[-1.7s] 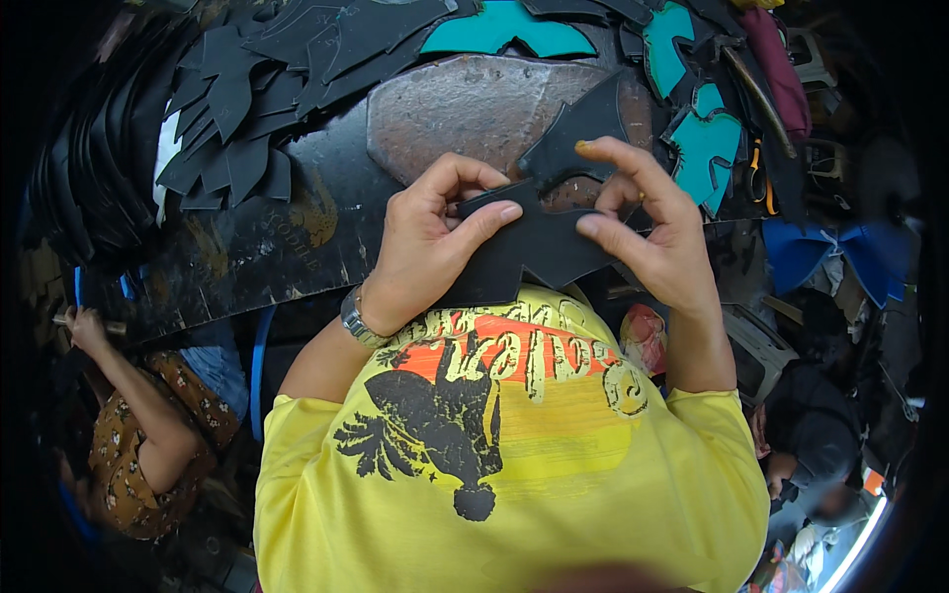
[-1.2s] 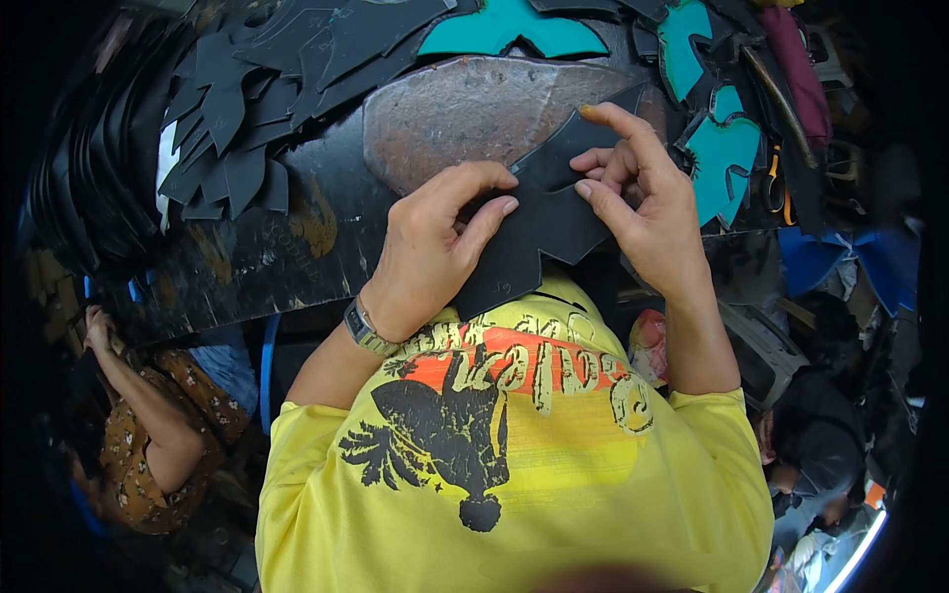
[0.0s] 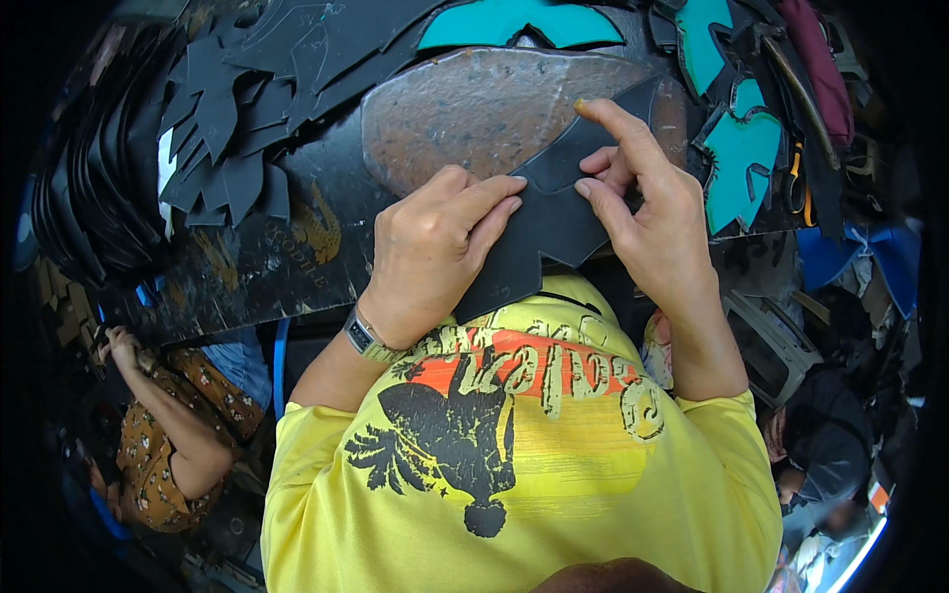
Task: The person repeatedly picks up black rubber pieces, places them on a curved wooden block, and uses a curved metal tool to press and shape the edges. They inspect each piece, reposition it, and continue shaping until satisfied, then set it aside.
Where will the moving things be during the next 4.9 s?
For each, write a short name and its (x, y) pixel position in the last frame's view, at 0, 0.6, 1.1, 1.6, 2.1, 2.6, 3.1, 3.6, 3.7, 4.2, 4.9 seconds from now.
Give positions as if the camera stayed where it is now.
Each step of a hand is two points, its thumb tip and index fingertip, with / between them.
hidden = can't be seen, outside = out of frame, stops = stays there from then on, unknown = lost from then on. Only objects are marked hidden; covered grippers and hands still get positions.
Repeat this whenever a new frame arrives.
black notched rubber piece: (540, 237) (542, 238) (549, 235) (535, 253) (533, 255) (524, 259) (511, 265) (529, 260) (542, 262) (554, 241) (552, 197)
black pointed rubber piece: (571, 153) (581, 149) (586, 151) (583, 131) (579, 94) (579, 80) (558, 78) (607, 107) (623, 115) (632, 191) (645, 171)
left hand: (508, 208)/(514, 184) (500, 248)/(543, 199) (514, 242)/(556, 193) (559, 188)/(570, 70) (544, 165)/(543, 58) (538, 178)/(559, 92) (526, 185)/(534, 93) (542, 195)/(568, 107) (558, 191)/(570, 102) (560, 170)/(564, 149) (581, 51)/(583, 7)
right hand: (593, 188)/(585, 102) (608, 214)/(598, 140) (603, 199)/(614, 109) (585, 188)/(617, 81) (591, 186)/(723, 87) (594, 192)/(730, 91) (585, 205)/(748, 119) (592, 180)/(598, 119) (621, 178)/(614, 146) (611, 206)/(672, 99) outside

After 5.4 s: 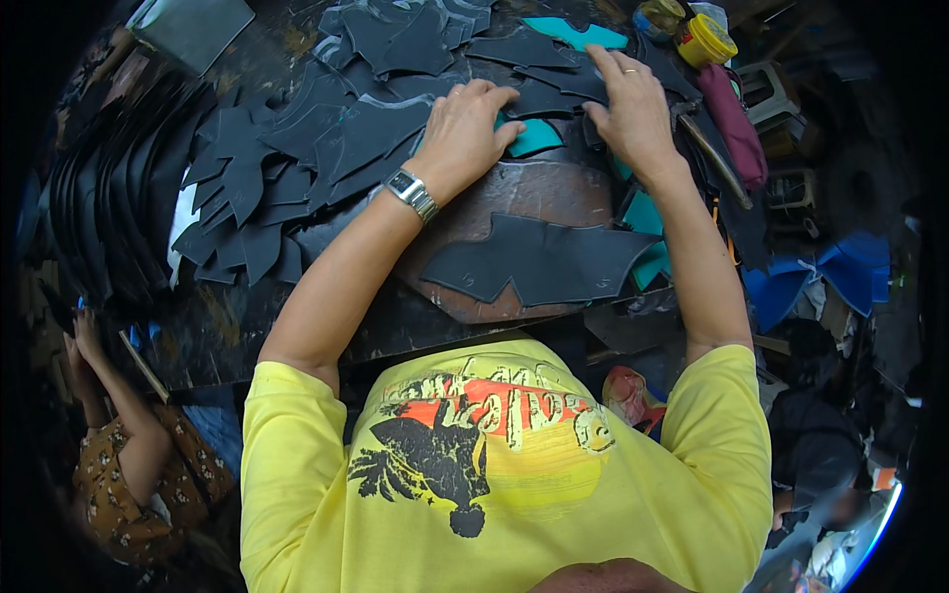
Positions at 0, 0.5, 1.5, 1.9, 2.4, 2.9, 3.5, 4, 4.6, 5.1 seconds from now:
black notched rubber piece: (513, 267) (513, 267) (489, 270) (519, 316) (541, 303) (546, 296) (531, 272) (524, 260) stops
black pointed rubber piece: (581, 246) (581, 246) (530, 232) (565, 264) hidden hidden hidden hidden hidden hidden
black pointed rubber piece: (543, 99) (526, 96) (452, 170) (439, 222) (441, 217) (458, 236) (461, 232) stops
left hand: (519, 130)/(511, 93) (524, 121)/(498, 48) (447, 135)/(462, 122) (446, 181)/(456, 157) (469, 258)/(485, 241) (495, 248)/(490, 233) (499, 265)/(475, 262) (501, 263)/(475, 257) stops
right hand: (590, 98)/(585, 42) (548, 86)/(543, 70) (525, 283)/(506, 203) (546, 287)/(527, 239) (555, 261)/(546, 233) (563, 253)/(563, 236) (542, 234)/(544, 221) (541, 222)/(543, 212) (538, 223)/(540, 211) (539, 220)/(542, 201)

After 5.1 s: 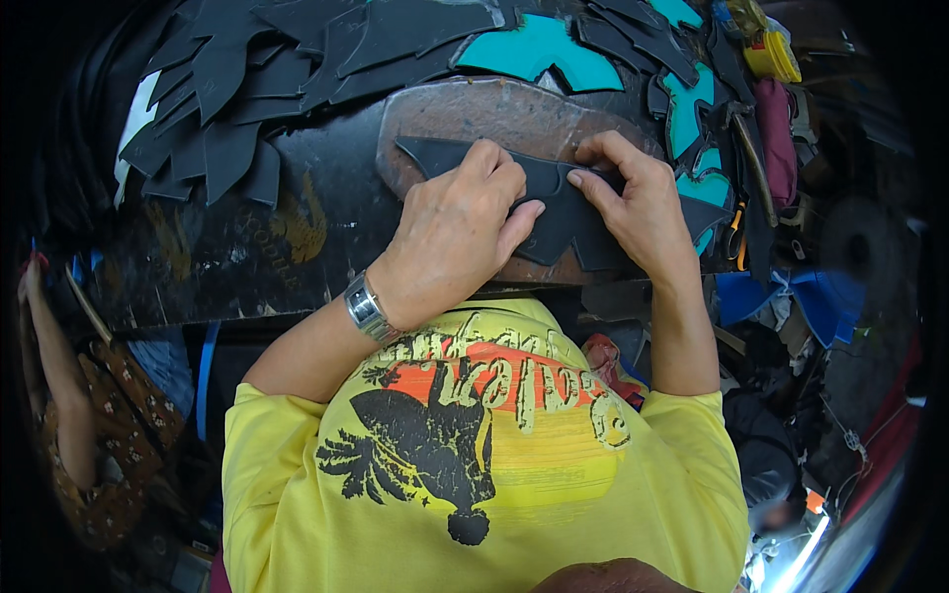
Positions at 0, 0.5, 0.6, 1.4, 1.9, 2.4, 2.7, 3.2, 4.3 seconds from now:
black notched rubber piece: (571, 225) (572, 226) (572, 227) (567, 228) (537, 238) (505, 217) (499, 219) (508, 223) (576, 219)
black pointed rubber piece: (522, 170) (524, 170) (524, 171) (494, 167) (491, 161) (490, 164) (489, 162) (498, 167) (490, 160)
left hand: (531, 210)/(510, 193) (527, 213)/(507, 195) (527, 220)/(507, 200) (516, 221)/(490, 217) (511, 219)/(487, 213) (461, 214)/(471, 177) (463, 214)/(473, 176) (470, 227)/(479, 180) (447, 183)/(452, 130)
right hand: (580, 174)/(588, 155) (566, 184)/(586, 170) (565, 184)/(588, 170) (558, 193)/(590, 167) (534, 221)/(521, 183) (530, 246)/(522, 202) (526, 250)/(519, 212) (520, 256)/(511, 218) (693, 188)/(716, 140)

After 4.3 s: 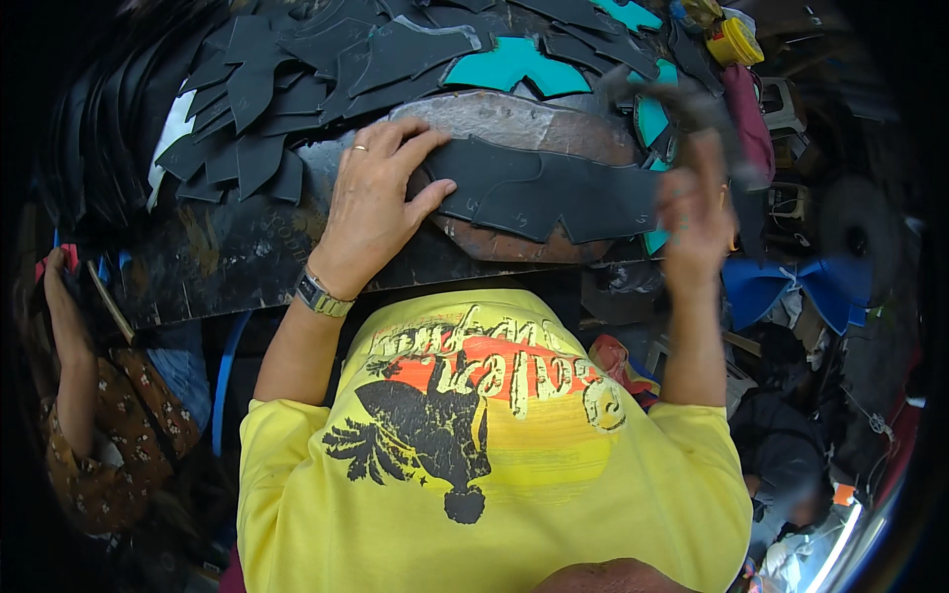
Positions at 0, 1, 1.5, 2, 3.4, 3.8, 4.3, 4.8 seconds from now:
black notched rubber piece: (558, 205) (544, 211) (539, 218) (550, 195) (483, 203) stops
black pointed rubber piece: (615, 184) (627, 184) (623, 185) (620, 142) (547, 115) (538, 116) (522, 126) (531, 121)
black pointed rubber piece: (477, 160) (471, 164) (467, 163) (472, 152) (424, 197) (413, 208) stops
claw hammer with wooden handle: (697, 126) (577, 196) (591, 234) (590, 191) (548, 140) (564, 173) (599, 159) (617, 181)
left hand: (443, 183)/(443, 137) (442, 186)/(443, 146) (443, 185)/(442, 147) (444, 170)/(446, 133) (439, 228)/(446, 176) (420, 242)/(431, 183) stops
right hand: (656, 160)/(671, 116) (586, 241)/(591, 198) (552, 271)/(550, 216) (589, 232)/(597, 193) (567, 194)/(567, 144) (580, 215)/(587, 160) (603, 221)/(613, 167) (605, 239)/(619, 190)

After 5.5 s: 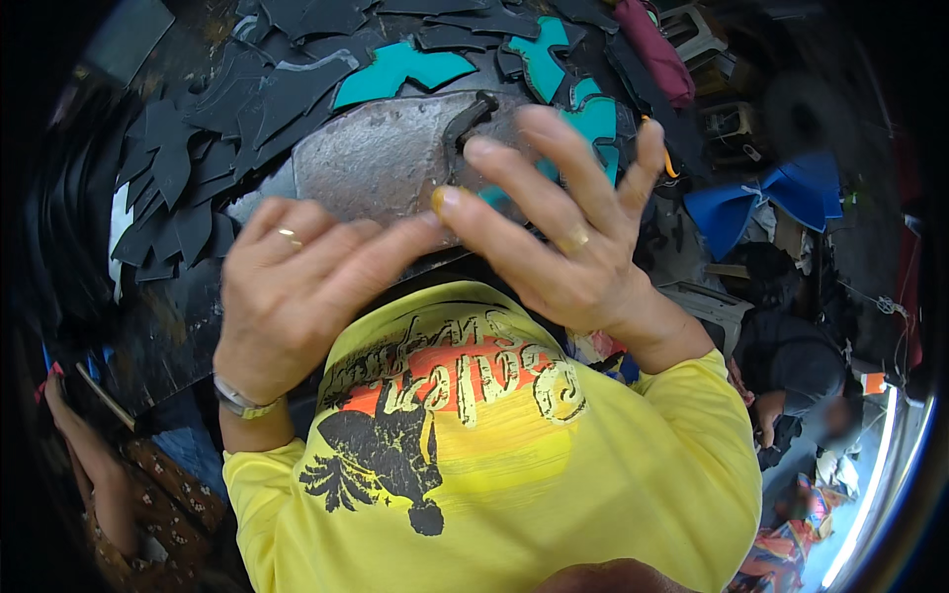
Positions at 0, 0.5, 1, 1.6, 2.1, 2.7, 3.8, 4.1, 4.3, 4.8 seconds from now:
black notched rubber piece: (604, 117) (677, 99) (669, 101) stops
black pointed rubber piece: (592, 68) (650, 63) (638, 63) stops
black pointed rubber piece: (584, 158) (684, 144) (686, 150) (686, 150) hidden hidden hidden hidden hidden hidden
claw hammer with wooden handle: (472, 156) (472, 156) (472, 156) (472, 156) (472, 156) (481, 149) (450, 206) (450, 206) (450, 206) (426, 223)
black pointed rubber piece: hidden (574, 1) (574, 1) (509, 19) (389, 156) (365, 181) (503, 123) stops
black pointed rubber piece: hidden (430, 3) (430, 3) (430, 3) (430, 3) (430, 3) (430, 3) (430, 3) outside (347, 151)
left hand: (368, 251)/(415, 199) (366, 225)/(374, 177) (386, 228)/(392, 189) (392, 227)/(394, 182) (390, 162)/(399, 149) (374, 178)/(368, 150) (424, 211)/(430, 173) (413, 212)/(417, 175) (404, 205)/(410, 171) (329, 152)/(340, 133)
right hand: (483, 221)/(466, 196) (692, 93)/(693, 89) (565, 46)/(577, 9) (534, 26)/outside (458, 193)/(454, 117) (502, 184)/(477, 126) (521, 73)/(526, 20) (485, 18)/outside (478, 7)/outside (418, 227)/(376, 182)

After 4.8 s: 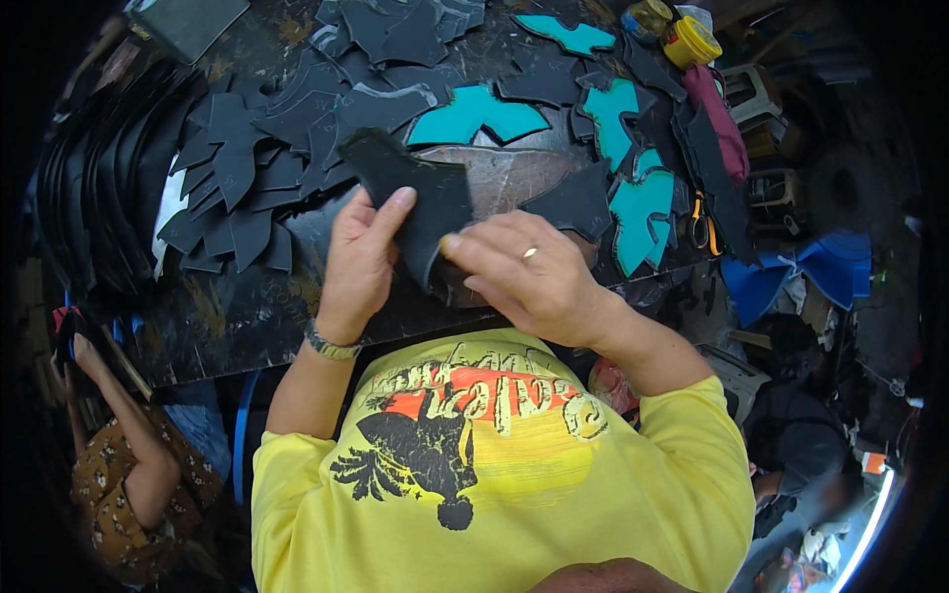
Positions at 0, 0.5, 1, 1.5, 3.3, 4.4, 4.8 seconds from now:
claw hammer with wooden handle: (482, 274) (535, 199) (666, 151) hidden hidden (672, 174) (672, 174)
black pointed rubber piece: (418, 193) (402, 228) (433, 237) (452, 222) (448, 234) (431, 220) (431, 218)
notched rubber piece, teal and black: (566, 34) (566, 34) (566, 34) (557, 30) (603, 67) (521, 287) (508, 262)
left hand: (401, 192)/(413, 173) (389, 228)/(396, 199) (419, 242)/(430, 207) (454, 244)/(464, 217) (435, 214)/(429, 164) (472, 304)/(470, 268) (475, 272)/(469, 241)
right hand: (478, 283)/(449, 239) (570, 242)/(558, 199) (674, 163)/(676, 139) (582, 50)/(568, 29) (648, 52)/(644, 47) (539, 245)/(540, 237) (531, 219)/(539, 210)

